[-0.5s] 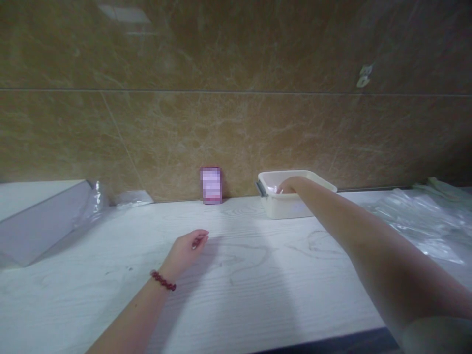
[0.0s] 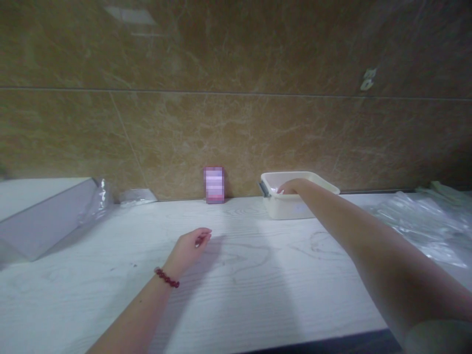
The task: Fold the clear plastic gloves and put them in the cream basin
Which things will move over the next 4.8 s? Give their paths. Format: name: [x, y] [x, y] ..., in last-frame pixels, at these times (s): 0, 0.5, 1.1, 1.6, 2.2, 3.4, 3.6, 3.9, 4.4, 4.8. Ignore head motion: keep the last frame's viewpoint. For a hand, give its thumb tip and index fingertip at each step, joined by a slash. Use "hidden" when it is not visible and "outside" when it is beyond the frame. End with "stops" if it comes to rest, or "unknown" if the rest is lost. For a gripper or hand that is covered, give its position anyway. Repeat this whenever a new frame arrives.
clear plastic glove: [137, 197] [137, 197] [137, 197] [137, 197] [137, 197] [137, 197] [139, 197] [143, 197] [148, 196] [182, 205]
left hand: [210, 236]/[212, 234] [208, 236]/[211, 234] [206, 238]/[210, 234] [205, 240]/[210, 235] [198, 229]/[199, 226] [153, 194]/[145, 195] unknown
right hand: [285, 199]/[278, 193] [290, 195]/[283, 189] [272, 187]/[274, 188] [245, 225]/[247, 229] [243, 232]/[246, 236] [238, 233]/[241, 238] stops

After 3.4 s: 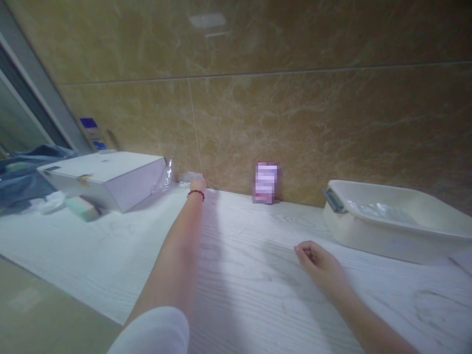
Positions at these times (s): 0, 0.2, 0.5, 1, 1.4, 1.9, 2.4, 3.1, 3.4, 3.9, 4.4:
clear plastic glove: [190, 179] [192, 179] [195, 180] [201, 181] [233, 198] [278, 243] [285, 252] [283, 278] [281, 274] [262, 236] [261, 243]
right hand: [296, 249]/[298, 256] [297, 249]/[299, 257] [297, 248]/[298, 256] [296, 249]/[297, 255] [297, 249]/[298, 255] [304, 245]/[299, 231] [301, 250]/[301, 228] [291, 261]/[290, 258] [293, 263]/[290, 261] [293, 282]/[286, 280] [313, 261]/[306, 260]

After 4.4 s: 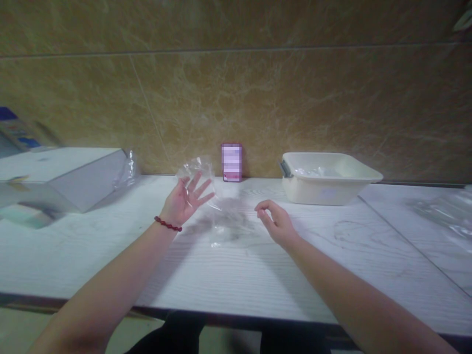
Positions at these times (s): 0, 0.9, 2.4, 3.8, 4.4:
clear plastic glove: [219, 206] [233, 207] [238, 224] [256, 221] [241, 178]
left hand: [184, 178]/[191, 178] [194, 181]/[198, 185] [226, 182]/[231, 188] [231, 194]/[239, 184] [223, 142]/[223, 140]
right hand: [260, 212]/[257, 213] [262, 201]/[260, 203] [247, 209]/[243, 191] [259, 161]/[261, 165] [256, 133]/[257, 135]

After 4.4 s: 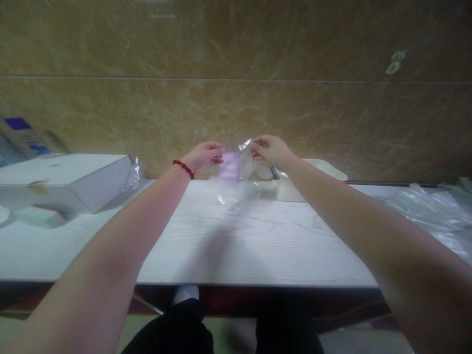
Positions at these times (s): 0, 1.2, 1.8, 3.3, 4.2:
clear plastic glove: [238, 179] [233, 221] [235, 226] stops
left hand: [224, 151]/[224, 150] [216, 244]/[217, 245] [230, 251]/[232, 248] [252, 303]/[260, 257] [252, 301]/[261, 259]
right hand: [249, 146]/[250, 147] [248, 241]/[243, 241] [253, 258]/[245, 252] [237, 232]/[228, 218] [249, 211]/[243, 199]

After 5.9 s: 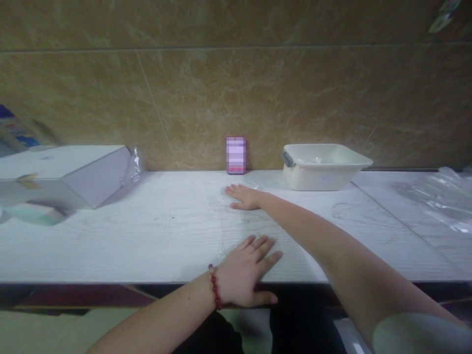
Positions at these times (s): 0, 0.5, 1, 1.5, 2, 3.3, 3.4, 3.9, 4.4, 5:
right hand: [231, 206]/[225, 190] [230, 186]/[227, 175] [243, 235]/[239, 215] [241, 243]/[239, 218] [242, 242]/[240, 218] [242, 237]/[240, 216] [247, 223]/[244, 209] [285, 197]/[277, 197] [281, 204]/[287, 209] [284, 202]/[287, 206]

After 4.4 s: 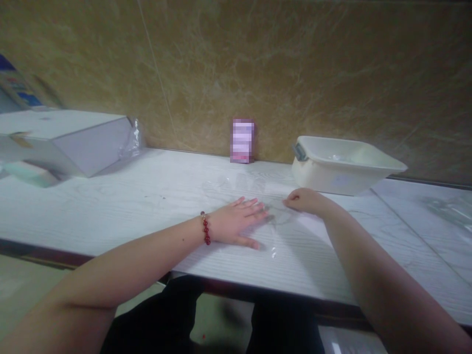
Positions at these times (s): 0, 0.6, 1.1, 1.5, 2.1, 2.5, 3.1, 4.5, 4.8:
left hand: [259, 250]/[269, 214] [260, 250]/[270, 219] [266, 236]/[270, 209] [269, 245]/[270, 218] [268, 242]/[270, 218] [268, 242]/[270, 218] [269, 242]/[269, 218] [256, 200]/[254, 203] [252, 206]/[252, 203]
right hand: [283, 201]/[289, 207] [286, 199]/[290, 204] [288, 202]/[289, 207] [288, 201]/[289, 204] [280, 197]/[284, 199] [272, 199]/[275, 202] [267, 201]/[268, 203] [269, 202]/[260, 200] [275, 203]/[268, 202]

